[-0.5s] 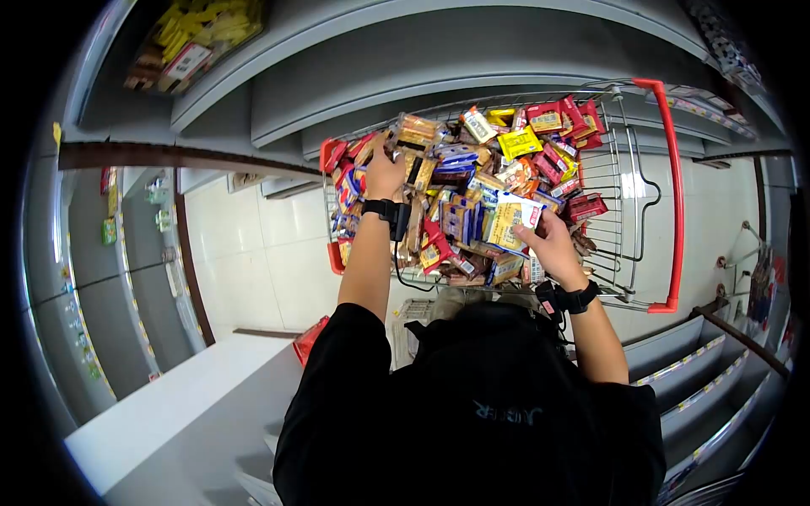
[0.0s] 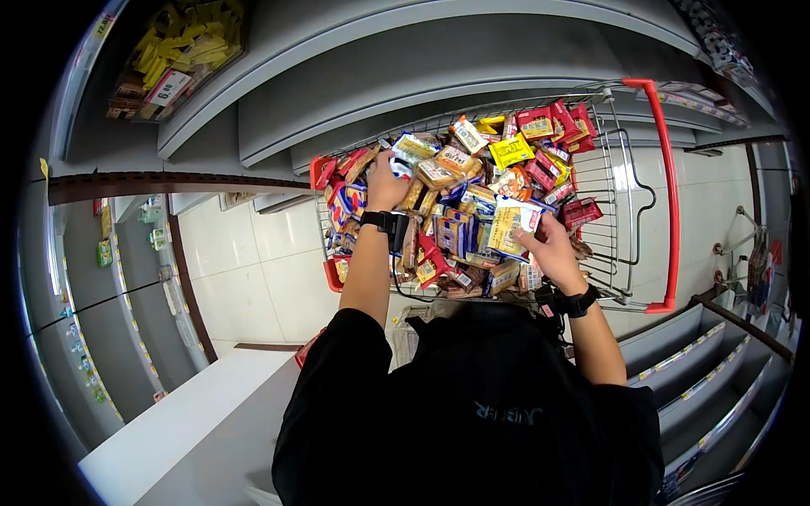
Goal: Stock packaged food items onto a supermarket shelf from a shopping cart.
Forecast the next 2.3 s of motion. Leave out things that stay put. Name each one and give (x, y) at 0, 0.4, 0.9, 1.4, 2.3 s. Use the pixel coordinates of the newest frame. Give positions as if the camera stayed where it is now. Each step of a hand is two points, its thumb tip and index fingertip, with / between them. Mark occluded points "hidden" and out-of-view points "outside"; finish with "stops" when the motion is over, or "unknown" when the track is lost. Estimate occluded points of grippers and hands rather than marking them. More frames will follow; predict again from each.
yellow and white cracker packet: (509, 232) (509, 227) (531, 229) (524, 240) (708, 310)
blue and white cracker packet with barcode: (409, 154) (407, 153) (417, 149) (410, 151) (682, 348)
left hand: (405, 174)/(396, 149) (406, 170)/(397, 166) (423, 159)/(412, 148) (418, 163)/(399, 141) (684, 357)/(688, 332)

